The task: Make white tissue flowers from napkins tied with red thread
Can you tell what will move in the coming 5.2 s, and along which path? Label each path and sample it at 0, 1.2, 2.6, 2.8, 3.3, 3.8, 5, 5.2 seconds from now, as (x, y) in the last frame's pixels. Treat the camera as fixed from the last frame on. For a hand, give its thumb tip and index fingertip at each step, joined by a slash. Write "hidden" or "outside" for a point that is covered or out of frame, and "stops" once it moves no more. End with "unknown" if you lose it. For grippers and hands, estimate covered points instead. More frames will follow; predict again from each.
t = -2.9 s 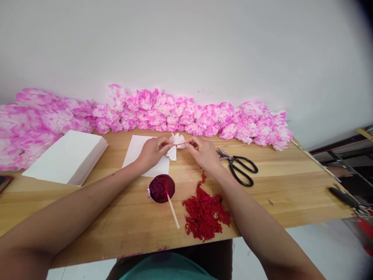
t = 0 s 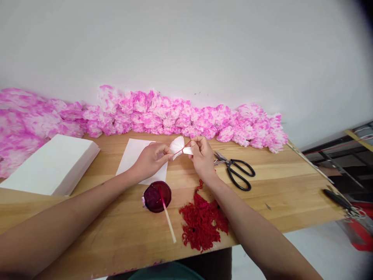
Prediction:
pleated white napkin: (180, 148) (178, 157) (174, 163) (172, 161) (175, 161) (175, 157) (175, 162) (174, 161)
short red thread: (180, 151) (175, 152) (174, 157) stops
left hand: (173, 154)/(170, 160) (172, 150)/(174, 157) (175, 154)/(172, 162) (173, 153)/(170, 160) (175, 156)/(175, 160) (172, 154)/(173, 157) (170, 156)/(177, 147) (169, 156)/(176, 146)
right hand: (191, 141)/(191, 143) (184, 150)/(183, 153) (175, 159)/(177, 163) (175, 156)/(177, 160) (177, 151)/(172, 150) (177, 153)/(175, 155) (174, 155)/(174, 156) (174, 155)/(173, 156)

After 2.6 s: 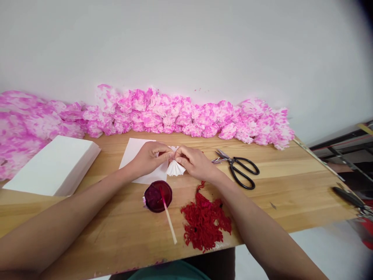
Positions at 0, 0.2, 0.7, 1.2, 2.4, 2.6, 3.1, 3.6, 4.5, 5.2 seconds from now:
left hand: (175, 153)/(172, 161) (173, 152)/(171, 159) (175, 155)/(175, 159) (173, 153)/(174, 156) (171, 155)/(177, 146) (170, 155)/(177, 144) (170, 154)/(177, 144) (175, 153)/(174, 152) (173, 153)/(173, 155) (170, 153)/(170, 157)
right hand: (176, 158)/(178, 162) (176, 155)/(178, 159) (177, 150)/(172, 149) (177, 152)/(175, 154) (175, 154)/(174, 155) (175, 154)/(174, 154) (176, 154)/(174, 155) (177, 151)/(176, 154) (175, 152)/(177, 156) (175, 154)/(174, 154)

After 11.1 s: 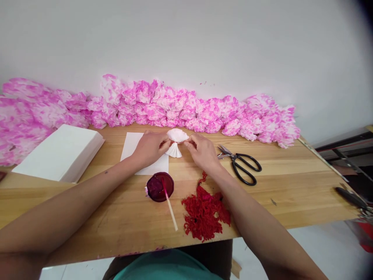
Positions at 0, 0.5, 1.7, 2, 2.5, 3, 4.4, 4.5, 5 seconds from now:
pleated white napkin: (176, 142) (181, 141) (176, 151) (176, 153) (174, 157) (173, 155) (174, 155) (173, 155) (175, 150)
left hand: (170, 143)/(164, 150) (177, 142)/(175, 148) (175, 139)/(174, 145) (176, 140)/(176, 146) (180, 151)/(180, 150) (178, 148)/(177, 148) (177, 148)/(177, 144) (176, 147)/(178, 143) (172, 145)/(173, 148)
right hand: (186, 142)/(185, 145) (185, 144)/(183, 144) (190, 137)/(192, 146) (187, 138)/(190, 146) (181, 143)/(181, 148) (180, 145)/(175, 142) (179, 147)/(179, 149) (179, 148)/(179, 150) (180, 143)/(175, 139)

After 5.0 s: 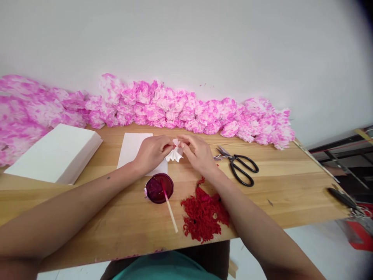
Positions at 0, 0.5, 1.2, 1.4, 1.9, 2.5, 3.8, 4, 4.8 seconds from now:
pleated white napkin: (175, 152) (176, 149) (177, 139) (176, 142) (176, 149) (174, 153) (174, 152) (175, 152) (170, 147)
black-handled scissors: (236, 163) (236, 163) (236, 163) (236, 163) (236, 163) (236, 163) (238, 166) (205, 165) (195, 154)
left hand: (172, 146)/(173, 150) (172, 144)/(170, 148) (170, 137)/(169, 147) (169, 134)/(170, 144) (173, 138)/(175, 147) (178, 150)/(178, 150) (174, 142)/(173, 149) stops
right hand: (179, 145)/(175, 141) (181, 145)/(181, 148) (184, 146)/(185, 150) (184, 145)/(187, 150) (184, 141)/(183, 147) (179, 149)/(180, 152) (232, 169)/(227, 150) (209, 168)/(199, 155) (197, 157)/(186, 146)

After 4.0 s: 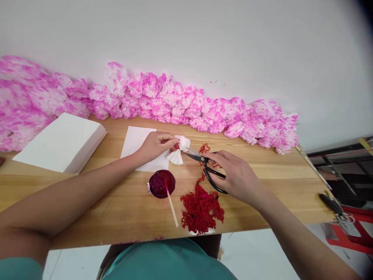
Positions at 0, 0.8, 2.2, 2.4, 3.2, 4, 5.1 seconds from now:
pleated white napkin: (178, 149) (174, 145) (176, 148) (173, 144) (178, 157) (176, 171) (176, 152)
short red thread: (178, 145) (175, 144) (177, 140) (174, 136) (181, 147) (186, 157) hidden
black-handled scissors: (207, 165) (198, 153) (197, 155) (209, 153) (199, 165) (203, 176) (252, 169)
left hand: (179, 141)/(178, 148) (179, 140)/(176, 147) (178, 138)/(179, 142) (176, 133)/(176, 138) (185, 142)/(183, 148) (191, 154)/(190, 156) unknown
right hand: (211, 168)/(202, 155) (200, 156)/(190, 144) (197, 156)/(187, 149) (210, 155)/(201, 147) (201, 166)/(194, 154) (203, 176)/(195, 163) (180, 148)/(184, 150)

